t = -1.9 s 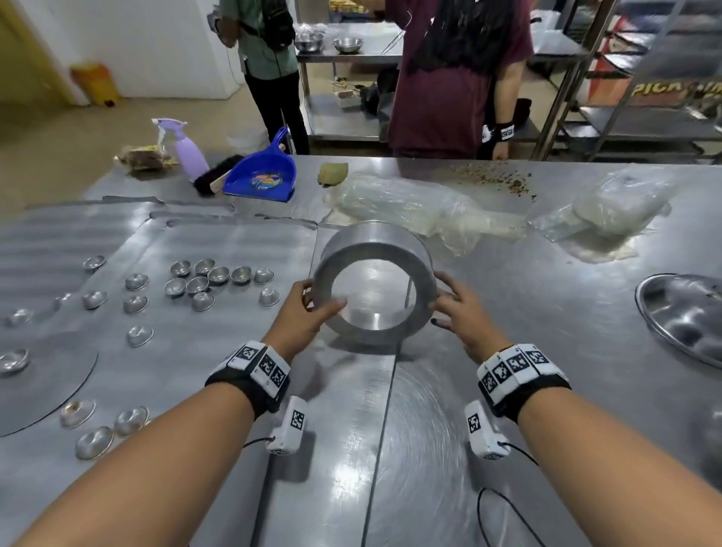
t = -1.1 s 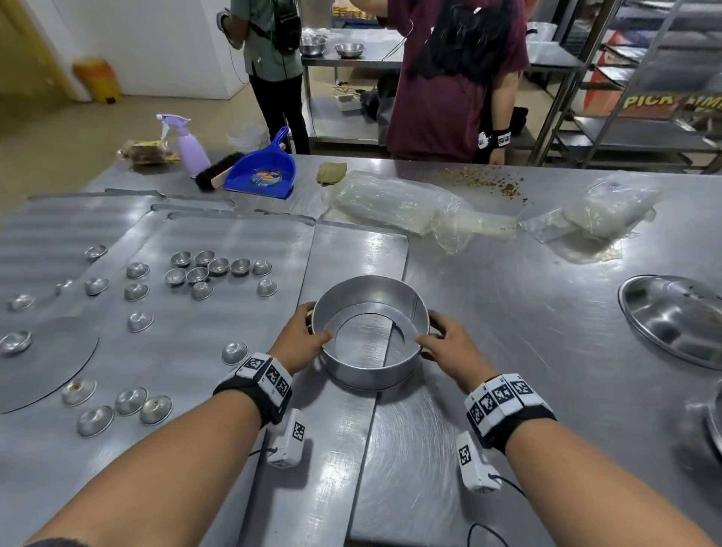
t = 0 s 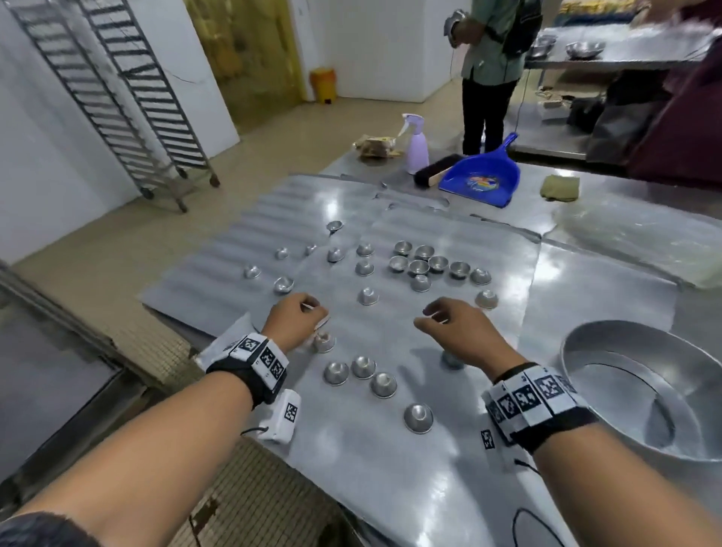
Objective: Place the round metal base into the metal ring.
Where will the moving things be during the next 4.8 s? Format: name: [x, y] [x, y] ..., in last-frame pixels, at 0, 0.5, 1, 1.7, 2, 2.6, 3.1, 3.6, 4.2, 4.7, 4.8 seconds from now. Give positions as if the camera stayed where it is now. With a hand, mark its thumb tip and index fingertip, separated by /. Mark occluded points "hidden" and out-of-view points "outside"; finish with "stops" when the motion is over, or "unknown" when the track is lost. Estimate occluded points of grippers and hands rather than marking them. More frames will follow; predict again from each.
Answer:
round flat metal base: [288, 321] [288, 321] [275, 309] [266, 322] [258, 321] [237, 316] [211, 275] [200, 262] [263, 269] [389, 284] [426, 297]
small metal cup: [283, 285] [283, 285] [283, 285] [273, 296] [281, 297] [303, 288] [295, 290] stops
left hand: [331, 311]/[323, 311] [254, 307]/[248, 297] [249, 309]/[251, 299] [240, 313]/[241, 304] [229, 316]/[230, 308] [204, 311]/[206, 300] [178, 274]/[182, 264] [152, 261]/[162, 251] [232, 263]/[233, 249] [355, 265]/[356, 250] [389, 275]/[390, 257]
right hand: [415, 319]/[423, 314] [318, 309]/[338, 303] [294, 290]/[307, 284] [258, 301]/[268, 288] [269, 300]/[276, 288] [293, 291]/[299, 286] [248, 242]/[251, 276] [247, 263]/[254, 256] [295, 257]/[302, 245] [431, 287]/[443, 270] [476, 294]/[486, 289]

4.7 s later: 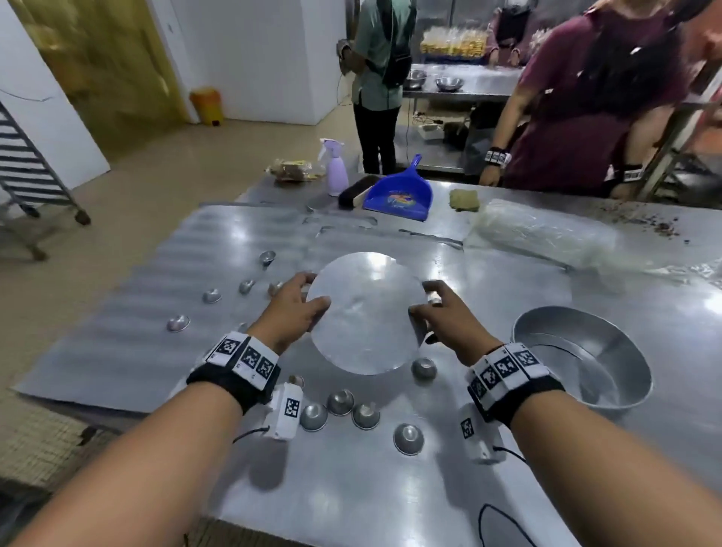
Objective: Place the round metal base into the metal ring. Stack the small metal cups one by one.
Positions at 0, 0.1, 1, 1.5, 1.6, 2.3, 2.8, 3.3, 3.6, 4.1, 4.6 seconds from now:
metal ring pan: [583, 359] [583, 359] [583, 359] [583, 359] [583, 359] [545, 372] [574, 375] [652, 393] [657, 404] stops
round flat metal base: [368, 312] [402, 318] [578, 331] [557, 367] [551, 368] [542, 376] [576, 379] [661, 400] [669, 410] [672, 409] [683, 407]
left hand: [329, 298]/[324, 282] [366, 303]/[363, 285] [568, 304]/[565, 279] [552, 333]/[553, 312] [550, 335]/[551, 315] [534, 363]/[511, 341] [564, 368]/[586, 351] [649, 384]/[659, 359] [652, 388]/[646, 364] [643, 375]/[620, 362] [507, 392]/[499, 390]
right hand: [410, 308]/[416, 290] [453, 308]/[459, 301] [655, 339]/[671, 328] [632, 375]/[654, 358] [628, 374]/[643, 355] [624, 357]/[615, 338] [672, 379]/[662, 360] outside outside outside [593, 373]/[582, 369]

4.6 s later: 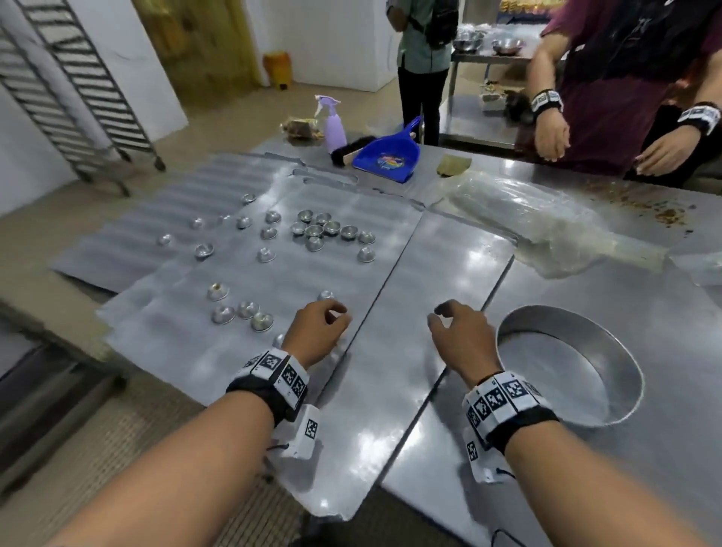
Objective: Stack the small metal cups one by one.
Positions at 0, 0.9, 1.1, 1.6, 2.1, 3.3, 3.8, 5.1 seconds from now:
small metal cup: [262, 321] [262, 321] [256, 322] [228, 322] [222, 320] [178, 327] [159, 324] [175, 323]
small metal cup: [281, 341] [280, 342] [283, 342] [287, 326] [290, 333] [190, 322] hidden hidden
small metal cup: [222, 315] [222, 315] [222, 315] [222, 315] [222, 315] hidden [222, 315] [220, 335]
left hand: [348, 313]/[347, 313] [252, 328]/[262, 314] [254, 326]/[253, 315] [240, 306]/[239, 313] [227, 326]/[229, 319] [172, 324]/[189, 320] [161, 327]/[165, 322] [176, 325]/[183, 319]
right hand: [432, 313]/[435, 312] [275, 350]/[278, 330] [278, 345]/[287, 336] [282, 337]/[282, 323] [278, 339]/[290, 314] [174, 337]/[191, 306] [207, 325]/[213, 302] [191, 343]/[214, 317]

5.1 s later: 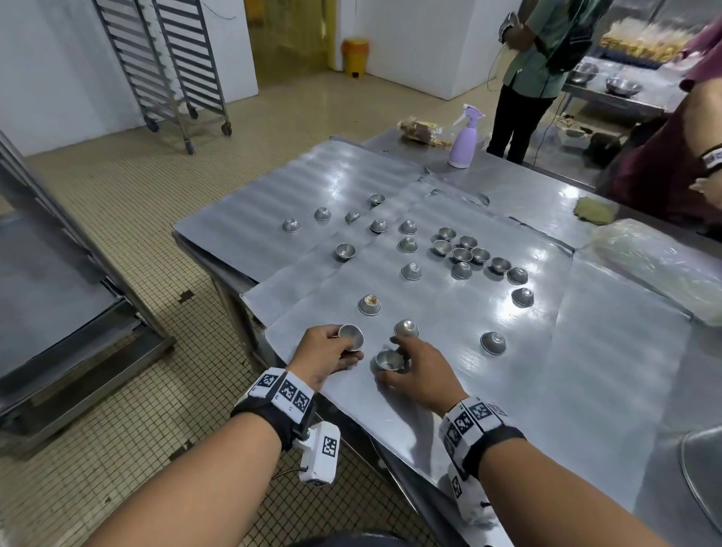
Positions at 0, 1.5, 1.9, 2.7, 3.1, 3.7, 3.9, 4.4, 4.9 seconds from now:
small metal cup: [350, 338] [352, 337] [357, 332] [367, 337] [375, 340] [403, 339] [412, 338] [414, 334] [402, 341]
small metal cup: [406, 329] [406, 329] [405, 336] [419, 349] [426, 343] [411, 337] [421, 337] hidden hidden
small metal cup: [493, 343] [493, 343] [493, 343] [493, 343] [493, 343] [493, 343] [493, 343] [479, 345] [464, 346]
left hand: [351, 340]/[357, 336] [352, 338]/[357, 330] [357, 335]/[363, 329] [366, 338]/[373, 333] [375, 341]/[383, 338] [395, 331]/[407, 335] [406, 334]/[418, 339] [414, 334]/[417, 335] [402, 342]/[408, 339]
right hand: [378, 371]/[387, 340] [408, 342]/[405, 322] [405, 341]/[407, 335] [406, 355]/[413, 330] [410, 350]/[422, 333] [396, 346]/[411, 321] [407, 345]/[420, 319] [463, 331]/[472, 318] [464, 350]/[470, 344]

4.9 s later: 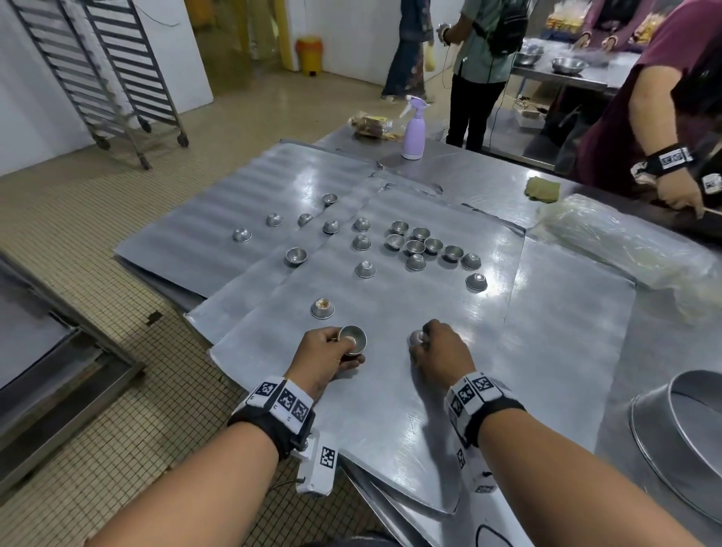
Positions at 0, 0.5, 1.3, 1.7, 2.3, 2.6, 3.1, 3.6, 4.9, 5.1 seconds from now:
small metal cup: [351, 342] [347, 346] [317, 336] [271, 336] [268, 330] [275, 326] [292, 330] [296, 304] [292, 285] [295, 288]
small metal cup: [419, 338] [394, 348] [332, 330] [275, 332] hidden hidden hidden hidden hidden hidden
small metal cup with brown residue: [323, 308] [323, 308] [323, 308] [323, 308] [321, 307] [328, 303] [343, 319] [328, 292] hidden hidden
left hand: [351, 343]/[357, 339] [347, 347]/[354, 344] [307, 334]/[319, 337] [256, 328]/[272, 332] [269, 332]/[273, 325] [275, 328]/[280, 323] [293, 333]/[297, 329] [298, 307]/[305, 303] [292, 284]/[296, 283] [296, 286]/[300, 285]
right hand: [417, 342]/[423, 335] [390, 358]/[391, 358] [320, 341]/[332, 313] [279, 336]/[291, 310] [321, 315]/[319, 300] [326, 311]/[329, 293] [340, 327]/[343, 305] [315, 299]/[329, 279] [362, 277]/[369, 270] [355, 279]/[363, 269]

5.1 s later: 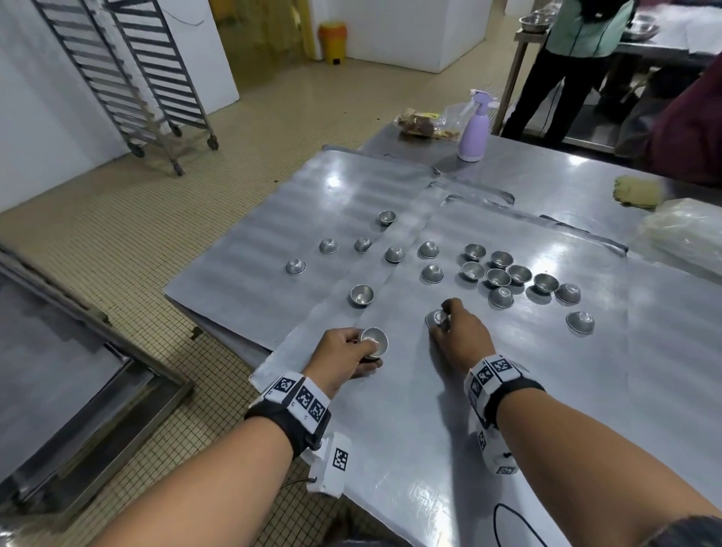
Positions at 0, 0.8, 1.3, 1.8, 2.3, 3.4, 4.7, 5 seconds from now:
small metal cup: [372, 344] [385, 345] [385, 341] [384, 332] [394, 327] [474, 348] [461, 350] [450, 348]
small metal cup: [438, 319] [436, 352] [440, 351] [436, 338] [405, 327] hidden hidden hidden
small metal cup: [580, 323] [580, 323] [580, 323] [580, 323] [580, 323] [576, 319] [516, 358] [509, 357]
left hand: [374, 344]/[376, 339] [388, 345]/[390, 342] [393, 344]/[392, 339] [390, 335]/[391, 330] [385, 317]/[396, 323] [475, 349]/[476, 346] [464, 352]/[463, 350] [454, 353]/[453, 350]
right hand: [436, 325]/[443, 311] [427, 364]/[438, 351] [428, 357]/[439, 332] [421, 343]/[434, 325] [388, 336]/[408, 312] [579, 327]/[581, 321] [506, 365]/[519, 346] [499, 366]/[507, 356]

